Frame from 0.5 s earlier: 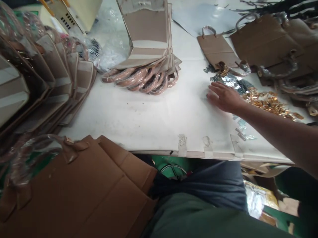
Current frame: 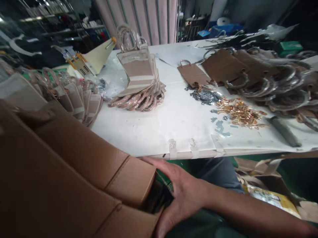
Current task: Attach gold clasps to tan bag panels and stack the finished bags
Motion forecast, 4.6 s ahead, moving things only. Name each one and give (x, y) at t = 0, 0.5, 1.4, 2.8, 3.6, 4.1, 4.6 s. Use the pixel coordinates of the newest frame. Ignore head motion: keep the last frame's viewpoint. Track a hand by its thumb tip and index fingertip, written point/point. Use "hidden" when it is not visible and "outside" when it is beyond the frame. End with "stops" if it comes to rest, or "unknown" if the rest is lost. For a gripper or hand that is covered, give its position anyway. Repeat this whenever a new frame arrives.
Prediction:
tan bag panel with handles: (194, 75) (194, 75) (194, 75) hidden (191, 155) (194, 139) (184, 134)
stack of tan bag panels: (70, 182) (160, 156) (181, 142) hidden (159, 144) (166, 151) (162, 140)
right hand: outside/(144, 161) (202, 183)/(200, 159) (202, 141)/(202, 125) unknown

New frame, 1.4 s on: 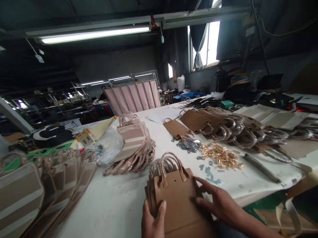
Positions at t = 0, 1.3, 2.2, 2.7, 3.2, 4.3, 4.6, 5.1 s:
tan bag panel with handles: (176, 128) (190, 78) (193, 222) (196, 197) (184, 191) (178, 194) (180, 197) (183, 201)
stack of tan bag panels: (180, 205) hidden (159, 214) (168, 224) (160, 207) (153, 177) (154, 189) (154, 204)
right hand: (198, 199)/(195, 178) outside (162, 143)/(167, 146) outside outside (191, 183)/(189, 168) (193, 160)/(190, 156) (196, 145)/(197, 146)

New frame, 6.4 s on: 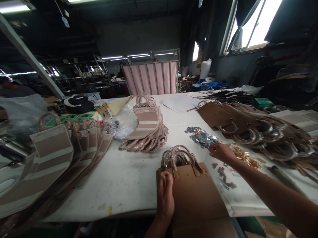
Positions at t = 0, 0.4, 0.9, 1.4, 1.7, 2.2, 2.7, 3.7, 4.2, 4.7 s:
tan bag panel with handles: (196, 206) (196, 218) (190, 228) (190, 229) (190, 228) (188, 227) (188, 227) (190, 204) (204, 201) (196, 202)
gold clasp: (210, 152) (190, 172) (176, 179) (175, 178) (174, 178) (173, 180) (173, 180) hidden hidden hidden
left hand: (169, 175)/(172, 178) (167, 178)/(167, 168) (167, 179)/(169, 172) (168, 181)/(172, 176) (168, 182)/(172, 175) (167, 181)/(172, 176) (168, 179)/(173, 174) (168, 166)/(161, 161) (196, 172)/(201, 165) (196, 175)/(204, 173)
right hand: (211, 149)/(211, 151) (194, 166)/(194, 170) (181, 183)/(178, 179) (177, 184)/(175, 181) (176, 182)/(174, 180) (176, 184)/(174, 184) (175, 181)/(174, 177) (198, 175)/(196, 168) (206, 177)/(203, 175) (239, 165)/(238, 170)

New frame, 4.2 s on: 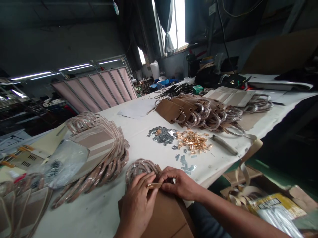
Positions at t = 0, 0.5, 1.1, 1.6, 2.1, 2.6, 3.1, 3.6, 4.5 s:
tan bag panel with handles: (163, 218) (159, 223) outside outside outside outside outside outside outside
gold clasp: hidden (193, 153) (167, 203) (159, 184) (159, 188) (162, 189) (163, 188) (160, 189) (159, 187)
left hand: (153, 186)/(157, 175) (155, 189)/(163, 181) (164, 189)/(159, 178) (155, 188)/(146, 176) (155, 193)/(144, 167) (155, 193)/(142, 162) (154, 192)/(145, 162) (152, 194)/(145, 165) (150, 194)/(144, 169)
right hand: (160, 189)/(158, 188) (193, 151)/(195, 155) (167, 205)/(169, 195) (157, 185)/(161, 183) (165, 189)/(161, 186) (166, 194)/(165, 189) (166, 194)/(163, 187) (169, 194)/(167, 199) (162, 190)/(156, 178)

